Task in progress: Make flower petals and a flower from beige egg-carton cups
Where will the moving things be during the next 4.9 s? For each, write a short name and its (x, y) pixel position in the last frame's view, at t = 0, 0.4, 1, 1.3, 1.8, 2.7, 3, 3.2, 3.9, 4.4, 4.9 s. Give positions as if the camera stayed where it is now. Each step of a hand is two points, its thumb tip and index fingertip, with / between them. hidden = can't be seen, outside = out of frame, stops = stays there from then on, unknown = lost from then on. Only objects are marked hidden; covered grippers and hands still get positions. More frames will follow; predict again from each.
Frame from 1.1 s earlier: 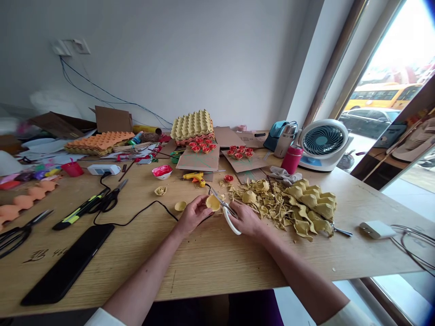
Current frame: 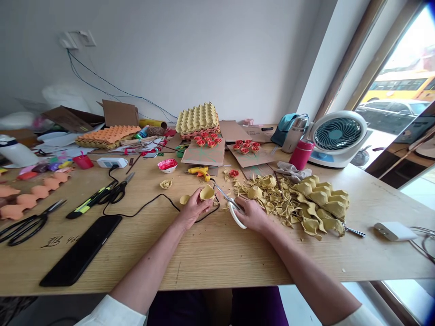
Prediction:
white-handled scissors: (231, 204) (231, 204) (231, 204) (232, 204) (230, 207) (232, 207) (231, 208) (231, 208) (240, 198) (238, 199) (236, 200)
beige egg-carton cup: (207, 193) (206, 190) (207, 192) (209, 193) (214, 199) (212, 199) (216, 203) (215, 202) (204, 192) (203, 191) (208, 195)
left hand: (215, 199)/(211, 192) (205, 192)/(208, 188) (212, 198)/(211, 187) (216, 200)/(213, 190) (221, 206)/(220, 194) (217, 205)/(219, 195) (219, 209)/(223, 200) (219, 208)/(222, 199) (209, 197)/(208, 185) (210, 196)/(207, 185) (215, 201)/(211, 189)
right hand: (232, 210)/(239, 212) (232, 210)/(238, 212) (233, 209)/(238, 211) (232, 209)/(237, 211) (229, 212)/(236, 211) (232, 211)/(239, 214) (230, 213)/(238, 213) (231, 213)/(238, 215) (238, 202)/(244, 207) (237, 205)/(243, 208) (237, 207)/(242, 209)

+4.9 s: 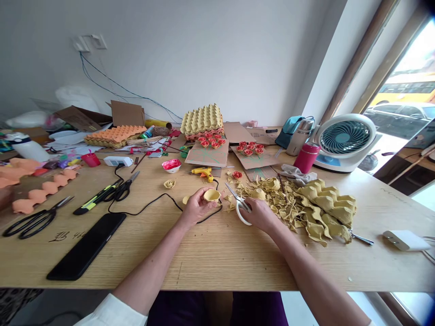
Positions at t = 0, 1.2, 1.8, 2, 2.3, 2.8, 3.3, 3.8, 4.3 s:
beige egg-carton cup: (211, 196) (227, 210) (227, 214) (227, 214) (225, 218) (225, 212) stops
left hand: (218, 202)/(214, 190) (227, 210)/(227, 202) (223, 209)/(224, 210) (223, 210)/(224, 213) (213, 201)/(213, 204) (218, 202)/(220, 203) (224, 205)/(225, 210) (225, 208)/(223, 213) (224, 206)/(226, 209)
right hand: (240, 209)/(245, 211) (229, 212)/(228, 212) (227, 215)/(228, 213) (227, 215)/(228, 214) (227, 214)/(227, 215) (229, 212)/(230, 212) stops

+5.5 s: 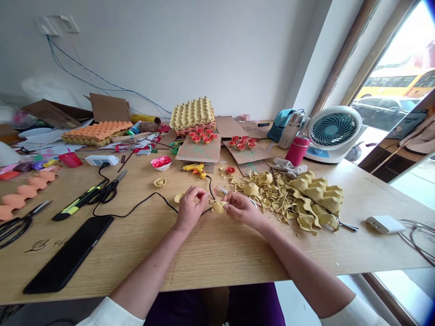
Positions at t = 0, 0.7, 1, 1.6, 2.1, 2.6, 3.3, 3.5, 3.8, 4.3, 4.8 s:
left hand: (204, 193)/(206, 194) (219, 206)/(222, 198) (216, 206)/(221, 199) (216, 204)/(217, 206) (206, 198)/(212, 199) (215, 205)/(216, 207) (215, 200)/(218, 197) (216, 202)/(216, 204) (218, 205)/(220, 205) (217, 206)/(217, 209) (206, 198)/(209, 200)

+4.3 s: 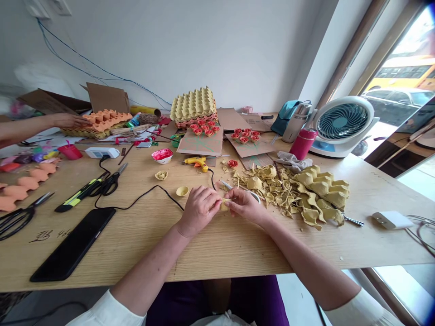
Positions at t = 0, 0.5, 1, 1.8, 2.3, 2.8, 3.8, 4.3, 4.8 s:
left hand: (220, 200)/(220, 203) (209, 192)/(212, 193) (219, 197)/(221, 197) (216, 196)/(219, 198) (218, 194)/(221, 194) (218, 198)/(220, 200) (210, 190)/(211, 194) (218, 194)/(221, 195) (220, 199)/(223, 200)
right hand: (223, 206)/(226, 202) (227, 200)/(228, 200) (228, 198)/(228, 196) (226, 201)/(228, 200) (226, 198)/(228, 198) (224, 203)/(226, 201) (226, 202)/(228, 200) (233, 193)/(233, 195) (225, 202)/(228, 202)

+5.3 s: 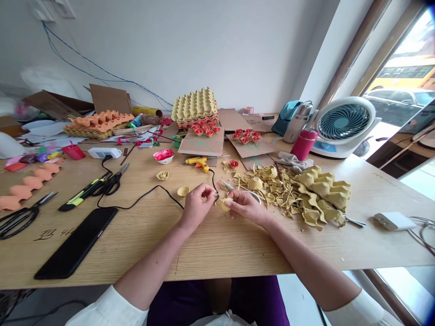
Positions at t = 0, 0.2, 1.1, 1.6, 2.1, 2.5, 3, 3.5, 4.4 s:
white-handled scissors: (230, 187) (230, 187) (230, 187) (230, 187) (230, 187) (230, 187) (230, 187) (238, 197) (238, 191)
beige egg-carton cup: (224, 205) (225, 201) (219, 191) (220, 193) (244, 181) (263, 171) (217, 187) (221, 200) (203, 189)
left hand: (214, 193)/(215, 197) (216, 192)/(217, 195) (220, 199)/(221, 183) (220, 200)/(222, 186) (270, 181)/(277, 181) (263, 180)/(271, 166) (222, 196)/(217, 180) (227, 211)/(224, 192) (208, 193)/(208, 185)
right hand: (226, 204)/(229, 204) (229, 199)/(230, 201) (230, 200)/(222, 194) (229, 200)/(224, 195) (219, 221)/(220, 220) (218, 219)/(221, 218) (232, 197)/(230, 200) (241, 199)/(245, 196) (241, 195)/(244, 194)

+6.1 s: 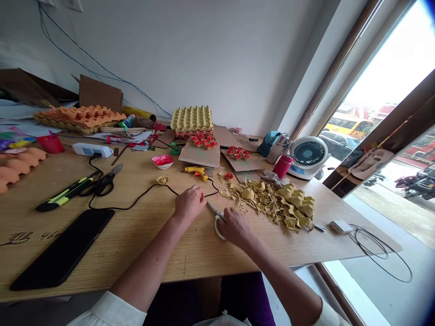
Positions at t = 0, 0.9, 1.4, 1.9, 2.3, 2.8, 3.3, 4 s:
white-handled scissors: (220, 217) (227, 205) (223, 183) (220, 181) (239, 195) (232, 188) (229, 192) (252, 184)
beige egg-carton cup: hidden hidden hidden hidden (208, 198) (214, 197) (218, 204) (201, 194)
left hand: (201, 197)/(202, 199) (201, 202)/(202, 203) (201, 207)/(203, 209) (202, 206)/(204, 209) (214, 203)/(214, 193) (219, 205)/(219, 191) (222, 211)/(223, 198) (203, 198)/(202, 190)
right hand: (223, 220)/(226, 219) (229, 210)/(233, 209) (225, 186)/(228, 185) (221, 184)/(225, 181) (238, 197)/(242, 197) (224, 198)/(227, 199) (222, 202)/(224, 202) (249, 192)/(253, 189)

